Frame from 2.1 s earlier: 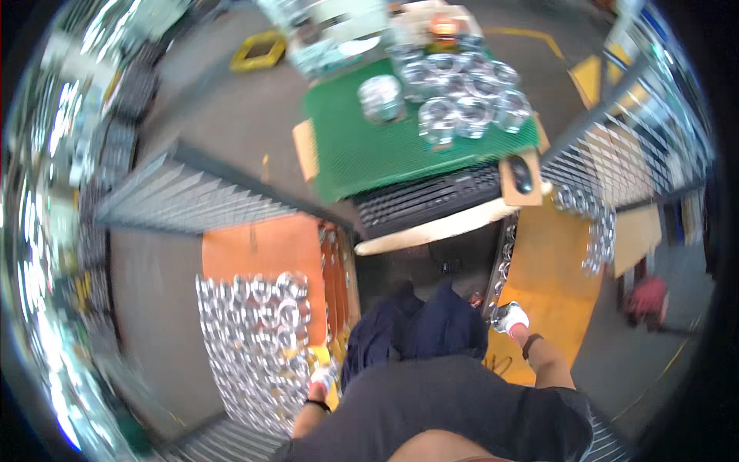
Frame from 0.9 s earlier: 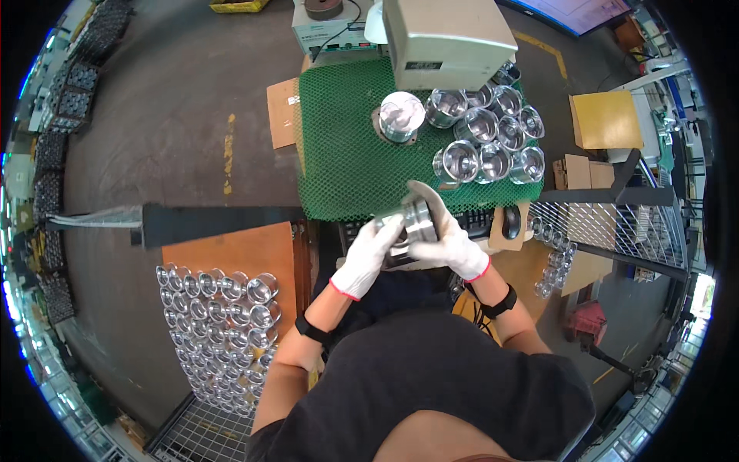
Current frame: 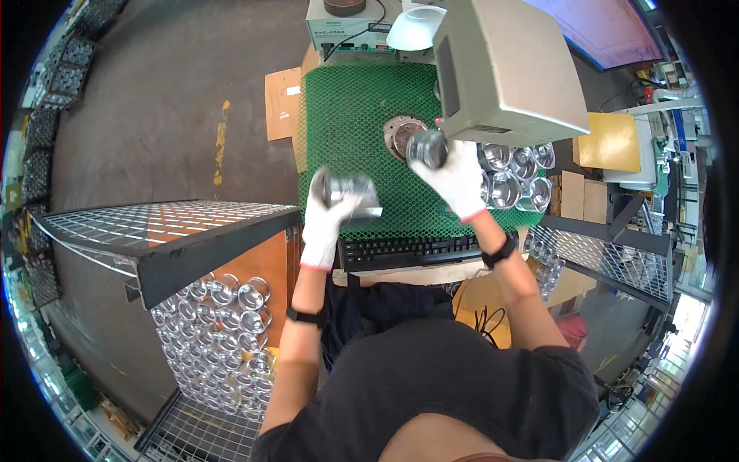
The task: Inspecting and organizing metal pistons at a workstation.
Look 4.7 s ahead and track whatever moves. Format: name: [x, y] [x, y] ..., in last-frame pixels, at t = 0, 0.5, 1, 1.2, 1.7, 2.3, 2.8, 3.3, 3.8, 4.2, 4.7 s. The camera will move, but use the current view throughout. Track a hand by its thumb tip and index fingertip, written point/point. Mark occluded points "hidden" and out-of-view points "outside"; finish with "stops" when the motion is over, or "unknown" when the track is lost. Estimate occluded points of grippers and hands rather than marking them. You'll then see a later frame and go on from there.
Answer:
shiny metal piston: [427, 149] [400, 131] [414, 137] stops
shiny metal piston: [351, 195] [297, 319] [307, 293] [331, 288] [386, 315] [356, 324] [342, 257] [344, 93] [343, 101] stops
shiny metal piston: [466, 188] [466, 188] [466, 188] [466, 188] [466, 188] [466, 188] [466, 188] [466, 188] [466, 188] [455, 196] [303, 316]
left hand: [359, 198]/[328, 173] [293, 315]/[283, 302] [307, 290]/[296, 266] [338, 291]/[319, 250] [352, 272]/[369, 250] [327, 280]/[361, 271] [299, 295]/[304, 286] [299, 284]/[303, 277] [315, 250]/[318, 241] [306, 271]/[310, 260] [287, 283]/[298, 268]
right hand: [417, 164]/[444, 126] [393, 139]/[401, 106] [395, 179]/[407, 153] [378, 279]/[372, 272] [413, 279]/[383, 280] [377, 286]/[354, 287] [340, 262]/[348, 249] [338, 107]/[336, 101] [403, 251]/[408, 249] [438, 191]/[447, 192] [319, 319]/[307, 292]

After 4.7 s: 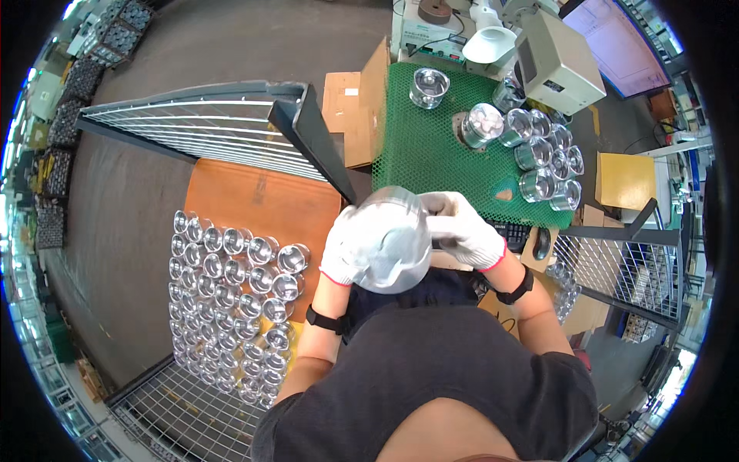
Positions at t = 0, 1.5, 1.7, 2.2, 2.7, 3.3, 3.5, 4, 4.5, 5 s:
shiny metal piston: [483, 125] [385, 219] [351, 272] [363, 248] [412, 248] [428, 172] [417, 127] [415, 118] stops
shiny metal piston: [389, 239] [473, 124] [471, 125] [472, 122] [480, 125] stops
shiny metal piston: [538, 185] [538, 185] [538, 185] [538, 185] [538, 185] [538, 185] [538, 185] [538, 185] [534, 188] [398, 252]
left hand: [368, 217]/[376, 209] [386, 216]/[369, 199] [344, 267]/[335, 255] [354, 242]/[351, 228] [395, 235]/[409, 225] [355, 240]/[362, 237] [338, 251]/[346, 247] [388, 210]/[391, 212] [419, 207]/[421, 206] [365, 226]/[380, 224]
right hand: [417, 230]/[398, 214] [467, 127]/[479, 108] [465, 127]/[472, 103] [463, 131]/[476, 111] [438, 256]/[428, 244] [435, 178]/[431, 186] [424, 133]/[422, 141] [443, 201]/[441, 205] [529, 204]/[529, 197] [413, 264]/[415, 254]

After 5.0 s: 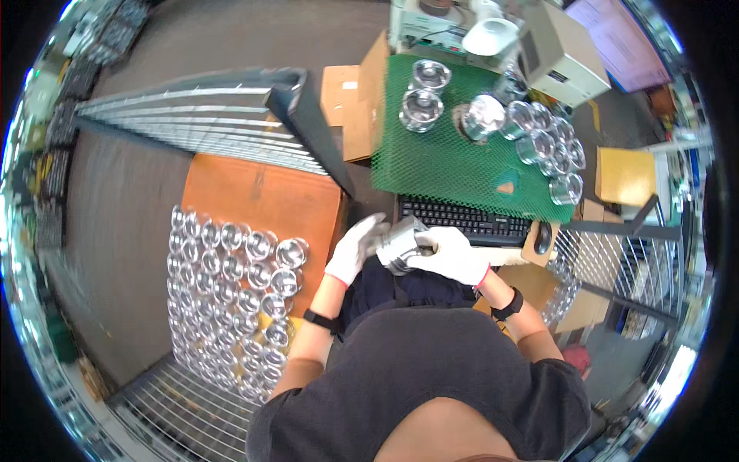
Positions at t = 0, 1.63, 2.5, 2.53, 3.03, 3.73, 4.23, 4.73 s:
shiny metal piston: [484, 117] [417, 169] [390, 226] [394, 227] [432, 248] [415, 146] [421, 145] [421, 145]
shiny metal piston: [402, 245] [481, 115] stops
shiny metal piston: [566, 189] [566, 189] [566, 189] [566, 189] [566, 189] [566, 189] [568, 192] [534, 223]
left hand: [368, 218]/[383, 217] [418, 170]/[394, 147] [375, 216]/[380, 204] [378, 215]/[384, 204] [408, 226]/[417, 226] [362, 225]/[369, 224] [415, 200]/[413, 204] [371, 222]/[372, 221]
right hand: [417, 257]/[418, 248] [474, 127]/[486, 103] [455, 195]/[464, 177] [452, 211]/[458, 194] [440, 253]/[435, 255] [422, 155]/[420, 159] [563, 205]/[568, 200] [525, 226]/[529, 226]

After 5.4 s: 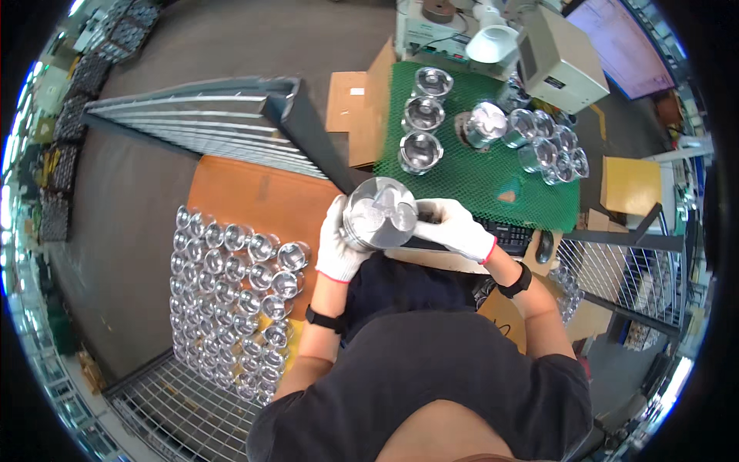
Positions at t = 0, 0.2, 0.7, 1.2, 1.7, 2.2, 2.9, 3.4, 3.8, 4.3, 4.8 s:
shiny metal piston: [485, 124] [485, 124] [485, 124] [458, 130] [335, 280] [377, 238] [437, 244] [451, 170] stops
shiny metal piston: [380, 215] [399, 198] [514, 245] [491, 134] [470, 125] [483, 123] stops
shiny metal piston: [538, 155] [538, 155] [538, 155] [538, 155] [538, 155] [538, 155] [538, 155] [538, 155] [536, 152] [514, 212] [394, 240]
left hand: [332, 201]/[359, 190] [400, 199]/[409, 190] [489, 156]/[484, 126] [467, 143]/[432, 100] [332, 273]/[317, 261] [373, 231]/[371, 216] [407, 232]/[409, 226] [368, 230]/[374, 229] [402, 210]/[402, 210] [374, 227]/[377, 227] [380, 221]/[389, 209]
right hand: [410, 224]/[401, 211] [459, 209]/[431, 201] [531, 234]/[517, 234] [481, 139]/[501, 120] [464, 117]/[474, 101] [459, 185]/[473, 162] [444, 254]/[439, 253] [455, 176]/[451, 179] [532, 171]/[533, 162] [505, 221]/[509, 220] [426, 239]/[412, 224]

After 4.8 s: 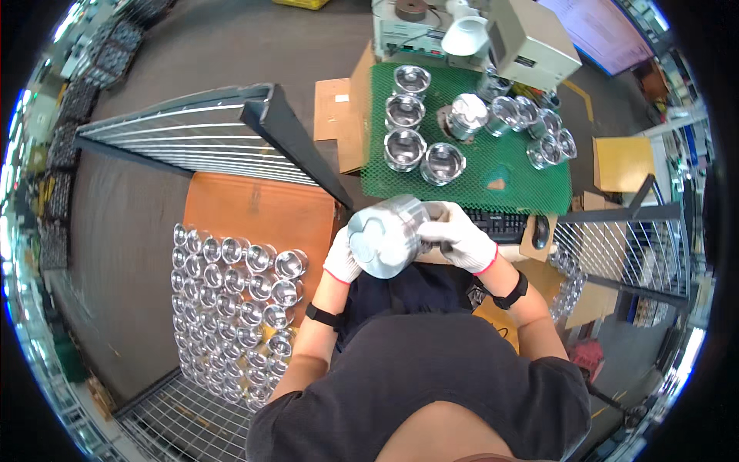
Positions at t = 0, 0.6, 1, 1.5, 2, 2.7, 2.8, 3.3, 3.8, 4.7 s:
shiny metal piston: [404, 149] [404, 149] [404, 149] [404, 149] [404, 149] [404, 149] [404, 149] [404, 149] [406, 152] [461, 227]
shiny metal piston: [442, 163] [442, 163] [442, 163] [442, 163] [442, 163] [442, 163] [442, 163] [442, 163] [447, 167] [495, 210]
shiny metal piston: [466, 115] [466, 115] [474, 124] [424, 132] [332, 285] [399, 243] [420, 250] [418, 198] [400, 193] [491, 251]
shiny metal piston: [388, 236] [477, 210] [521, 225] [468, 117] [459, 119] [467, 119] stops
left hand: [374, 219]/[382, 208] [476, 243]/[474, 217] [474, 139]/[472, 121] [434, 142]/[402, 112] [325, 280]/[324, 272] [385, 233]/[395, 223] [399, 236]/[412, 229] [395, 203]/[417, 204] [380, 198]/[401, 204] [409, 105]/[416, 92]
right hand: [418, 230]/[404, 219] [494, 194]/[466, 198] [535, 211]/[523, 211] [458, 130]/[472, 112] [452, 119]/[458, 99] [440, 229]/[432, 211] [438, 249]/[427, 237] [422, 206]/[421, 196] [410, 192]/[416, 158] [476, 235]/[476, 232]

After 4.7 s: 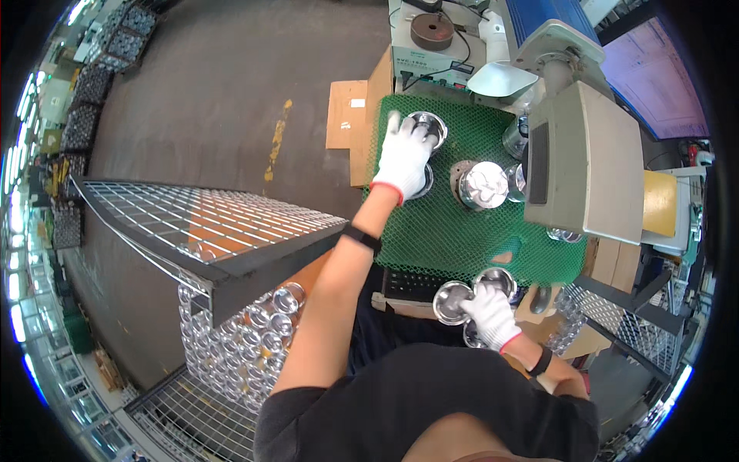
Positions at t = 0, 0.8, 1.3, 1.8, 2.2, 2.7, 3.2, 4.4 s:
shiny metal piston: [421, 180] [340, 351] [271, 400] [252, 316] [268, 268] [259, 246] [236, 249] hidden
shiny metal piston: [425, 131] [306, 325] [241, 400] [226, 299] [242, 249] [235, 237] [221, 241] hidden
shiny metal piston: [454, 303] [404, 319] [244, 262] [207, 220] [189, 228] [189, 228] [189, 228] hidden
shiny metal piston: [495, 285] [454, 294] [268, 232] [226, 198] [203, 207] [202, 200] [202, 200] hidden
shiny metal piston: [478, 333] [432, 350] [263, 282] [219, 235] [201, 237] [201, 237] [201, 237] hidden
left hand: [422, 159]/[433, 142] [330, 338]/[323, 327] [262, 402]/[253, 397] [249, 311]/[237, 297] [256, 256]/[253, 245] [248, 241]/[246, 232] [242, 255]/[225, 246] [327, 362]/[326, 347]
right hand: [469, 310]/[470, 305] [433, 325]/[421, 315] [266, 259]/[263, 251] [224, 219]/[220, 214] [205, 214]/[194, 209] [216, 212]/[203, 203] [248, 229]/[250, 218] [394, 390]/[398, 379]

